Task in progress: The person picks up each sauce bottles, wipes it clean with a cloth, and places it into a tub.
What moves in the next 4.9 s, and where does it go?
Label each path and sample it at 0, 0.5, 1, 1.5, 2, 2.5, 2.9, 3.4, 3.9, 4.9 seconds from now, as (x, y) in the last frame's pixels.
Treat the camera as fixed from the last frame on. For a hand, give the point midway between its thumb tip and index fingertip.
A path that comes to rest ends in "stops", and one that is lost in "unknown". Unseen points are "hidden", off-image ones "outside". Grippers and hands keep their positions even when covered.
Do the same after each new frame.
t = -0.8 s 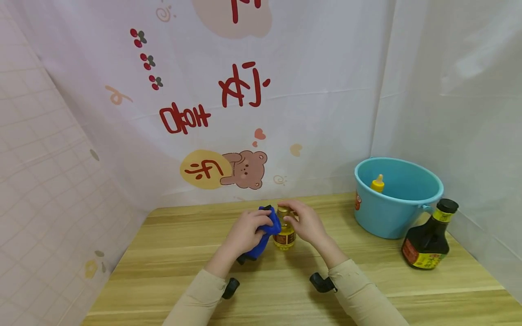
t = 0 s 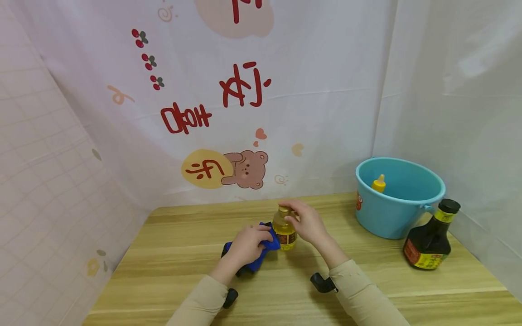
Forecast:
blue and black cloth: (254, 249) (251, 252) (249, 249) (247, 236) (256, 230) (263, 228) (262, 232) (256, 241) (251, 248) (260, 228)
left hand: (269, 244) (271, 250) (266, 246) (261, 231) (264, 223) (273, 221) (271, 226) (268, 237) (269, 244) (270, 220)

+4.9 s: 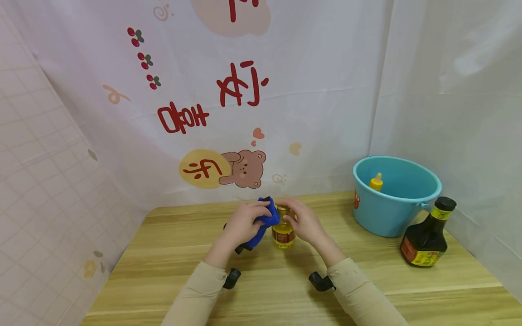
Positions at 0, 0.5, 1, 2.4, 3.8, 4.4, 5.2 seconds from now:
blue and black cloth: (258, 227) (259, 229) (260, 233) (251, 249) (249, 248) (256, 247) (249, 248)
small yellow oil bottle: (283, 227) (283, 227) (283, 227) (284, 228) (285, 227) (321, 202) (398, 164)
left hand: (268, 219) (271, 222) (269, 226) (267, 246) (261, 246) (266, 242) (259, 245)
right hand: (281, 210) (281, 210) (280, 211) (280, 211) (282, 211) (324, 183) (406, 137)

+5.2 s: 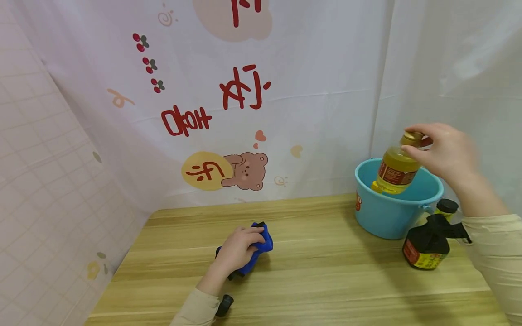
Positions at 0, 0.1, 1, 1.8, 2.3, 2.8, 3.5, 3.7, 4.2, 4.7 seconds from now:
blue and black cloth: (251, 250) (249, 250) (241, 252) (240, 252) (241, 252) (245, 252) (255, 251) (259, 250) (265, 251) (268, 253)
small yellow oil bottle: (400, 166) (404, 166) (399, 186) (395, 193) (399, 194) stops
left hand: (261, 246) (260, 247) (250, 247) (250, 248) (251, 248) (254, 248) (265, 246) (269, 246) (275, 247) (278, 249)
right hand: (408, 140) (412, 141) (399, 171) (398, 189) unknown

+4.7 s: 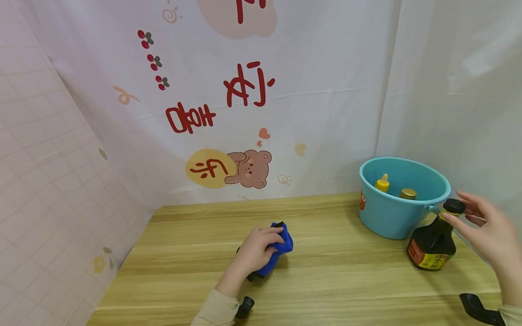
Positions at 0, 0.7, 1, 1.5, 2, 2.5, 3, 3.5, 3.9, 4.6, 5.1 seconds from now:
blue and black cloth: (271, 251) (271, 252) (270, 251) (269, 248) (264, 246) (255, 243) (255, 243) (255, 243) (256, 240) (261, 222) (270, 216)
dark soy sauce bottle: (435, 239) (435, 238) (425, 241) (367, 233) (326, 229) (304, 226) (295, 225) stops
left hand: (281, 247) (282, 248) (280, 247) (278, 244) (272, 241) (262, 236) (261, 236) (261, 236) (262, 234) (267, 215) (279, 209)
right hand: (455, 204) (453, 208) (439, 209) (376, 205) (329, 203) (303, 202) (291, 200) stops

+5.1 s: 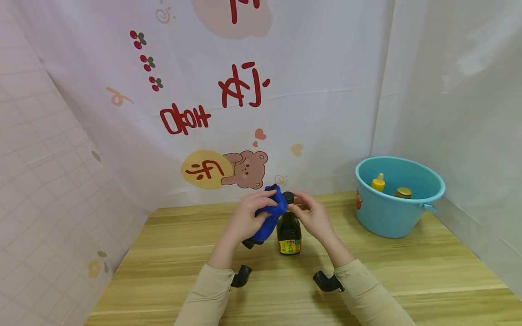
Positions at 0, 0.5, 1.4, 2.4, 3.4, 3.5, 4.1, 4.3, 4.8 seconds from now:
blue and black cloth: (267, 217) (268, 227) (260, 243) (251, 246) (268, 225) (267, 227) (263, 239) (261, 242) (251, 251)
left hand: (276, 210) (278, 221) (270, 240) (266, 242) (277, 219) (276, 222) (272, 236) (270, 239) (269, 249)

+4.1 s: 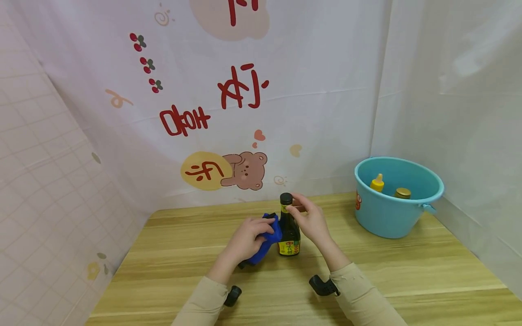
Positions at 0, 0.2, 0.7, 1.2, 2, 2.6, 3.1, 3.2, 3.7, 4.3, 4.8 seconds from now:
blue and black cloth: (263, 240) (261, 242) (250, 251) (249, 252) (244, 245) (246, 242) (255, 232) (257, 228) (266, 221) (264, 234) (260, 239)
left hand: (271, 237) (270, 240) (269, 249) (270, 251) (260, 242) (258, 238) (263, 225) (265, 222) (274, 216) (273, 232) (270, 237)

